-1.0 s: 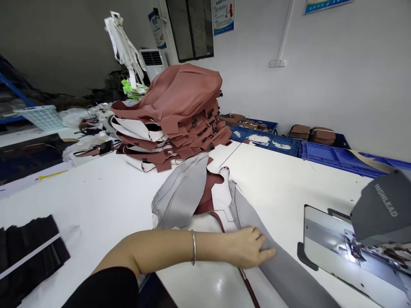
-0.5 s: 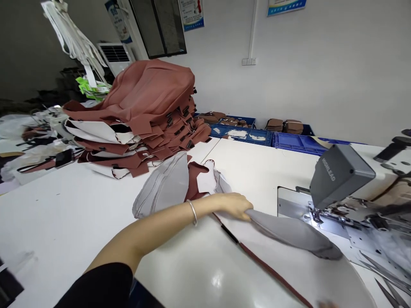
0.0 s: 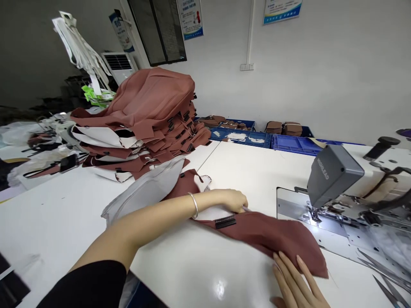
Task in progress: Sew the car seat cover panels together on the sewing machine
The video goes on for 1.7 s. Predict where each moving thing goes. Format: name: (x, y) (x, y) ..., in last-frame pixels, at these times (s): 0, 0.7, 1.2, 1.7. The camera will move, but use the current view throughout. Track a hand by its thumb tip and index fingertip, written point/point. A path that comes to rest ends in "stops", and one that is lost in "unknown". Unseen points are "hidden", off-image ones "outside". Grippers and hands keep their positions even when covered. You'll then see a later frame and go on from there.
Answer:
maroon side panel with gray backing: (222, 218) (210, 201) (208, 187) (201, 177)
left hand: (243, 214)/(244, 215) (238, 201)/(242, 203) (233, 175)/(235, 175) (236, 187)/(234, 187)
right hand: (274, 287)/(272, 264) (269, 233)/(258, 222) (268, 227)/(260, 214) (241, 195)/(240, 189)

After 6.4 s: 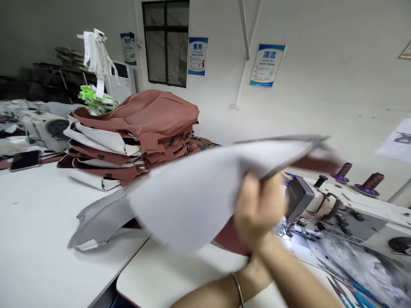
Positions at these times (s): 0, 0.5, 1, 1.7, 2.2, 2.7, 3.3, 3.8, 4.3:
maroon side panel with gray backing: (125, 214) (140, 194) (143, 195) (254, 238) (184, 186) (188, 186) (195, 186) (201, 183) (206, 181)
gray seat panel with white strips: hidden (179, 228) (178, 223) (185, 212) (194, 225) (199, 228) (205, 231) (208, 228) (220, 225)
left hand: (269, 255)/(264, 253) (268, 264)/(269, 260) (254, 208)/(243, 214) (253, 209)/(256, 203) (265, 252)/(268, 241) unknown

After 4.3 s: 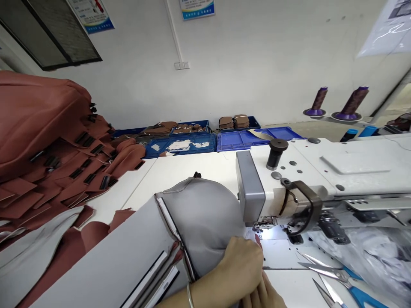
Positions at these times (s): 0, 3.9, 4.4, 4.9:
maroon side panel with gray backing: (67, 244) (16, 294) (24, 302) outside
gray seat panel with white strips: (170, 257) (163, 262) (169, 258) (167, 260)
left hand: (253, 265)/(250, 271) (250, 258)/(247, 256) (253, 270)/(253, 268) (260, 270)/(259, 273)
right hand: (244, 288)/(241, 280) outside/(230, 292) unknown

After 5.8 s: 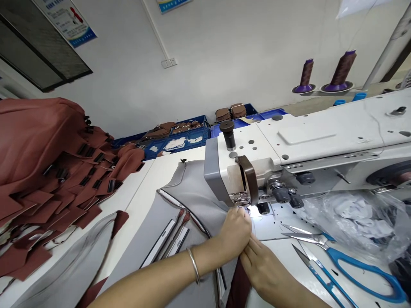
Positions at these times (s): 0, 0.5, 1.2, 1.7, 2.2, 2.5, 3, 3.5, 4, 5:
maroon side panel with gray backing: (87, 255) (78, 264) (84, 261) (90, 259) (94, 256) (95, 262) (230, 273) (82, 277) (231, 287) (71, 292)
gray seat panel with white strips: (173, 235) (170, 239) (176, 239) (175, 236) (178, 235) (177, 234) (175, 254) (175, 250) (167, 275) (174, 268)
left hand: (247, 227)/(247, 230) (240, 228)/(240, 226) (251, 231)/(248, 234) (247, 228)/(245, 228) (246, 225)/(248, 228) (245, 224)/(246, 226) (231, 246)/(243, 230) (246, 268)/(247, 228) (234, 244)/(241, 228) (247, 252)/(248, 247)
right hand: (243, 261)/(234, 248) (246, 264)/(239, 249) (246, 256)/(236, 241) (247, 246)/(240, 234) (248, 241)/(237, 229) (249, 245)/(240, 232) (250, 258)/(242, 242) (250, 265)/(239, 248) (254, 262)/(246, 253) (251, 265)/(240, 249)

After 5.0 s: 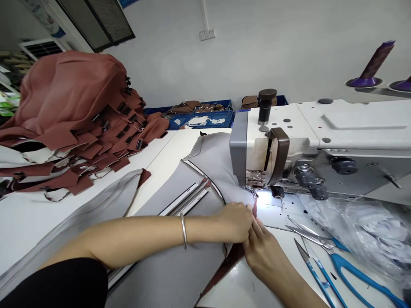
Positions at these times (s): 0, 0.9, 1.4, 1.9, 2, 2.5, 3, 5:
maroon side panel with gray backing: (106, 205) (97, 228) (200, 274) (116, 224) (99, 214) (105, 213) (115, 208) hidden
gray seat panel with white strips: (180, 218) (181, 216) (166, 227) (183, 224) (182, 224) (191, 223) (197, 214) (200, 220)
left hand: (245, 227)/(247, 224) (250, 214)/(252, 213) (220, 234)/(231, 225) (226, 255)/(243, 228) (232, 256)/(246, 231) (241, 256)/(250, 224) (246, 232)/(251, 209) (253, 220)/(251, 199)
right hand: (246, 239)/(239, 223) (250, 230)/(242, 220) (216, 276)/(219, 257) unknown

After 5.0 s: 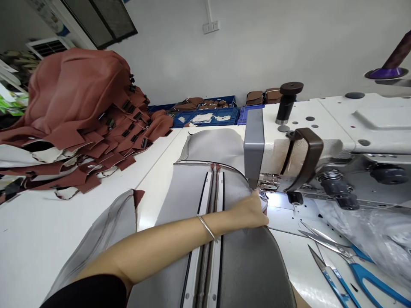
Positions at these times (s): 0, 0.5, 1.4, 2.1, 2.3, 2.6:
maroon side panel with gray backing: hidden hidden outside (146, 294) (182, 297) (182, 297)
gray seat panel with white strips: (209, 222) (213, 224) (207, 211) (213, 210) (214, 203) (217, 193)
left hand: (265, 224)/(261, 201) (265, 212)/(261, 211) (240, 262)/(258, 221) (253, 261)/(264, 215) (256, 244)/(264, 209) (265, 229)/(264, 218)

